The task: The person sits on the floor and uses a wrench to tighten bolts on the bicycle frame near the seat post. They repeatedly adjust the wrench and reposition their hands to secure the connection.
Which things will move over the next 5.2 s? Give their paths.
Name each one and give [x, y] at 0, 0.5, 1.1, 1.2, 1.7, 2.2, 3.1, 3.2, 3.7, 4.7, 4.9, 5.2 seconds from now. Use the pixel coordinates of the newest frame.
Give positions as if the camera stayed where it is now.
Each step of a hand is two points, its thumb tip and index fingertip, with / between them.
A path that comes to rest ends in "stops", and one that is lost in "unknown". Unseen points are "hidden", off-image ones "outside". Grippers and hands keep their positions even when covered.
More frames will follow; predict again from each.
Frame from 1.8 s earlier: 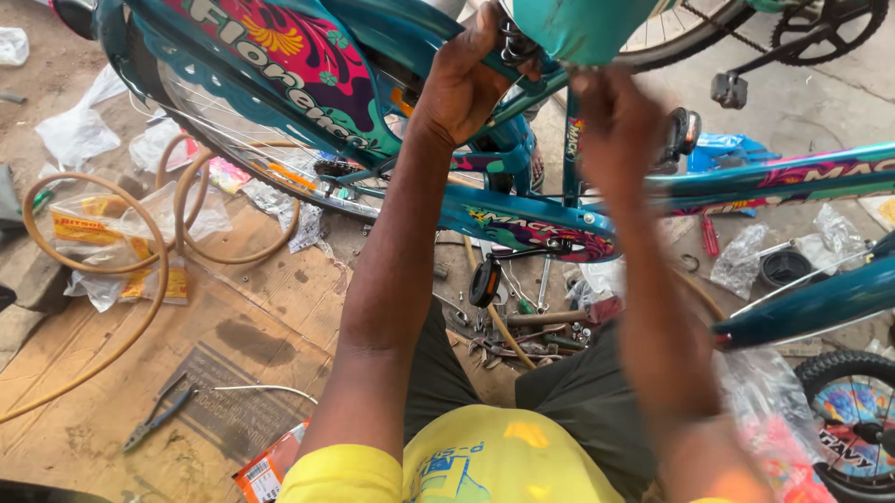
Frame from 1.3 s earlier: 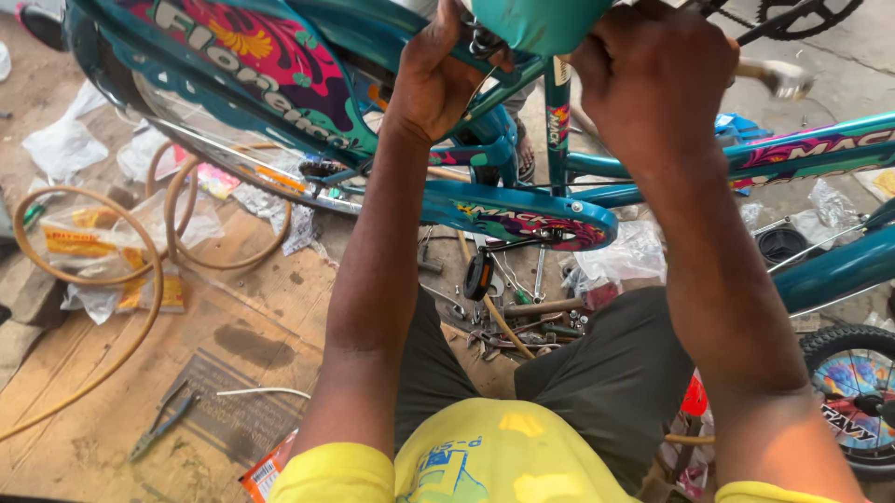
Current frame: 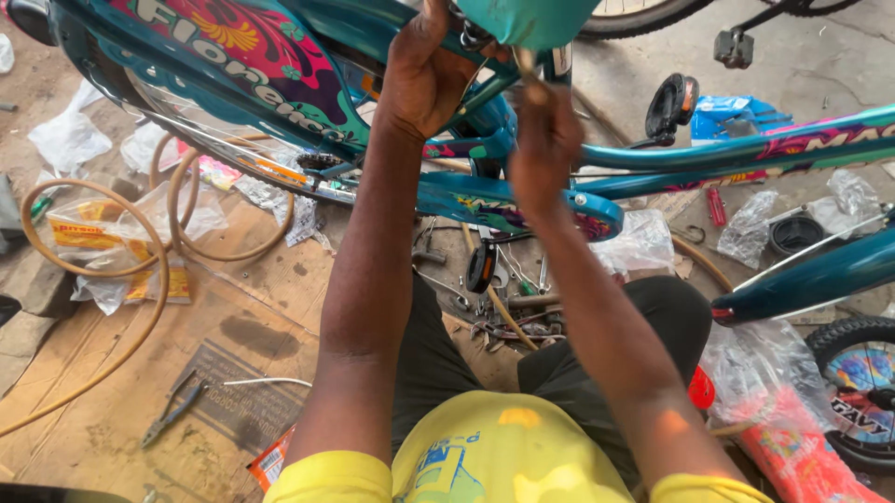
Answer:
metal ring wrench: [533, 87] [706, 78] [548, 111] [572, 108] [555, 110] [719, 50] [641, 66] [692, 63] [562, 99] [652, 64] [698, 58] [531, 111]
teal bicycle with floral decals: [501, 161] [521, 167] [511, 161] [511, 166] stops
left hand: [432, 18]/outside [468, 30]/outside [443, 25]/[489, 7] [444, 26]/[488, 17] [442, 23]/[489, 13] [529, 59]/[494, 32] [516, 62]/[482, 34] [514, 65]/[477, 36] [519, 58]/[489, 33] [522, 57]/[487, 29] [525, 60]/[484, 26] [512, 60]/[479, 34]
right hand: [539, 91]/[526, 99] [610, 49]/[636, 62] [541, 101]/[533, 108] [567, 93]/[561, 103] [550, 93]/[546, 85] [596, 39]/[617, 45] [579, 63]/[591, 65] [576, 50]/[596, 52] [556, 90]/[558, 97] [591, 58]/[608, 66] [595, 45]/[617, 47] [534, 121]/[527, 124]

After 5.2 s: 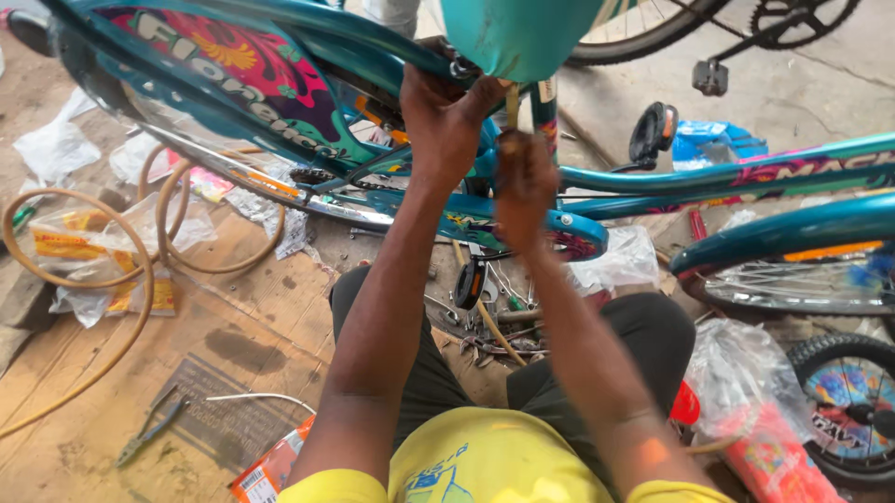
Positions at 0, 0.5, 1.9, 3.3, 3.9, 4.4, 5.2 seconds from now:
metal ring wrench: [513, 123] [679, 54] [658, 55] [638, 78] [545, 113] [545, 116] [517, 112]
right hand: [515, 132]/[510, 135] [594, 59]/[618, 51] [559, 55]/[587, 57] [565, 71]/[586, 75] [545, 112]/[548, 115] [535, 91]/[532, 81] [520, 114]/[523, 105]

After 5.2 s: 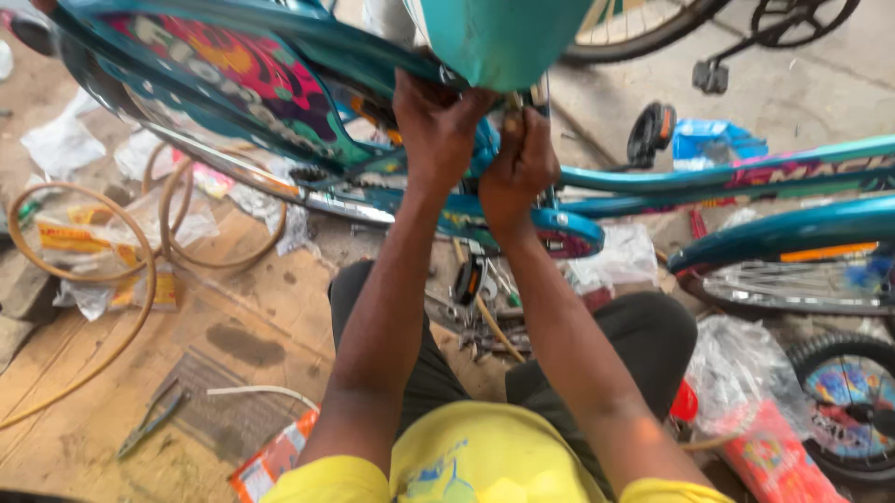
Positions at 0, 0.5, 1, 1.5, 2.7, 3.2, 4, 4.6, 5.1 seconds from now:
metal ring wrench: [515, 117] [607, 105] [628, 100] [509, 109] [668, 73] [558, 108] [622, 100] [584, 95] [530, 113]
right hand: [518, 119]/[521, 111] [569, 94]/[588, 91] [564, 93]/[583, 98] [507, 117]/[505, 118] [583, 65]/[615, 74] [558, 105]/[563, 114] [577, 101]/[586, 101] [564, 100]/[570, 103] [531, 112]/[532, 107]

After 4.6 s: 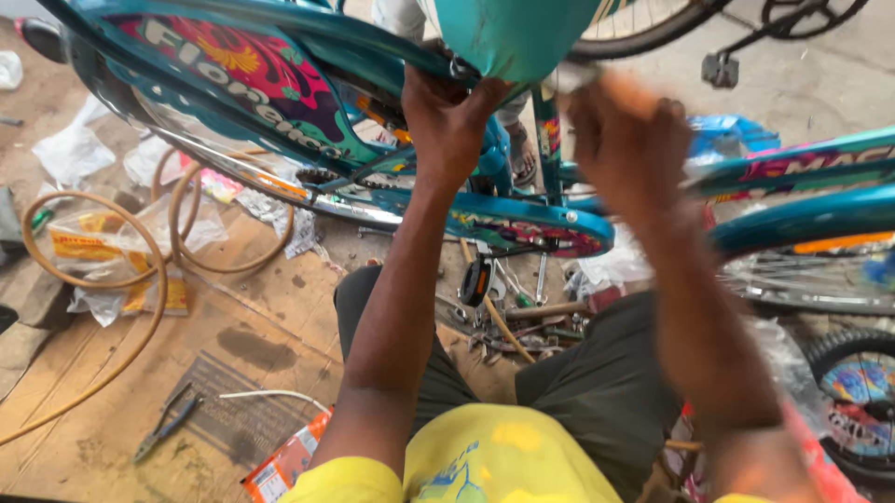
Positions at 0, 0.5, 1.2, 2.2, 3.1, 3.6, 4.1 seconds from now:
metal ring wrench: [594, 87] [538, 107] [528, 120] [594, 94] [667, 71] [527, 81] [651, 81]
left hand: [496, 80]/[459, 51] [503, 78]/[466, 53] [499, 83]/[460, 50] [496, 73]/[458, 42] [504, 65]/[485, 52] [489, 51]/[490, 45] [506, 69]/[501, 45]
right hand: [573, 92]/[579, 96] [539, 106]/[540, 101] [541, 115]/[541, 110] [569, 101]/[576, 109] [605, 62]/[616, 66] [536, 90]/[537, 101] [587, 63]/[605, 68]

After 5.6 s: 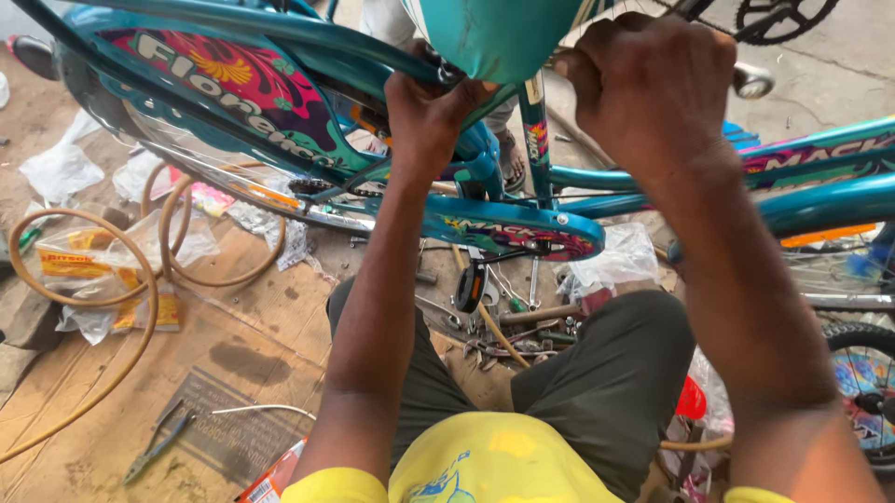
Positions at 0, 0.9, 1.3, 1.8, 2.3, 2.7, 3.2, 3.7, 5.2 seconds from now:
metal ring wrench: [664, 70] [658, 72] [509, 114] [578, 105] [649, 86] [513, 98] [640, 78] [512, 107] [645, 64]
right hand: [578, 69]/[591, 65] [582, 64]/[606, 69] [511, 130]/[509, 125] [559, 102]/[567, 97] [564, 75]/[590, 81] [512, 109]/[513, 100] [578, 68]/[601, 72] [524, 113]/[526, 114] [575, 62]/[605, 61]

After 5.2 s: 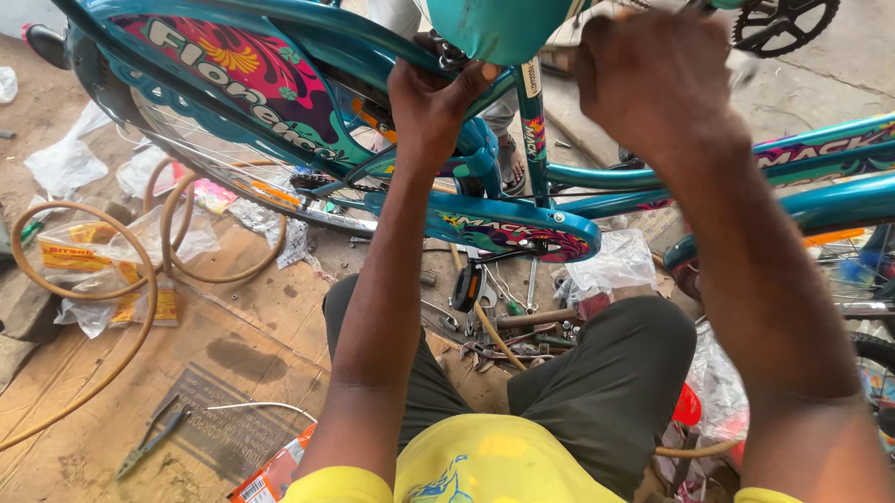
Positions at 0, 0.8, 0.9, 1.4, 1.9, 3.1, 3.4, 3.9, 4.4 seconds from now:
metal ring wrench: [646, 64] [651, 58] [624, 78] [549, 92] [534, 86] [544, 88] [648, 52] [527, 109] [647, 59]
right hand: [577, 62]/[607, 61] [569, 51]/[601, 51] [562, 63]/[582, 54] [548, 95]/[558, 104] [539, 84]/[544, 73] [551, 93]/[557, 94] [582, 56]/[592, 52] [527, 104]/[534, 102] [581, 49]/[596, 55]

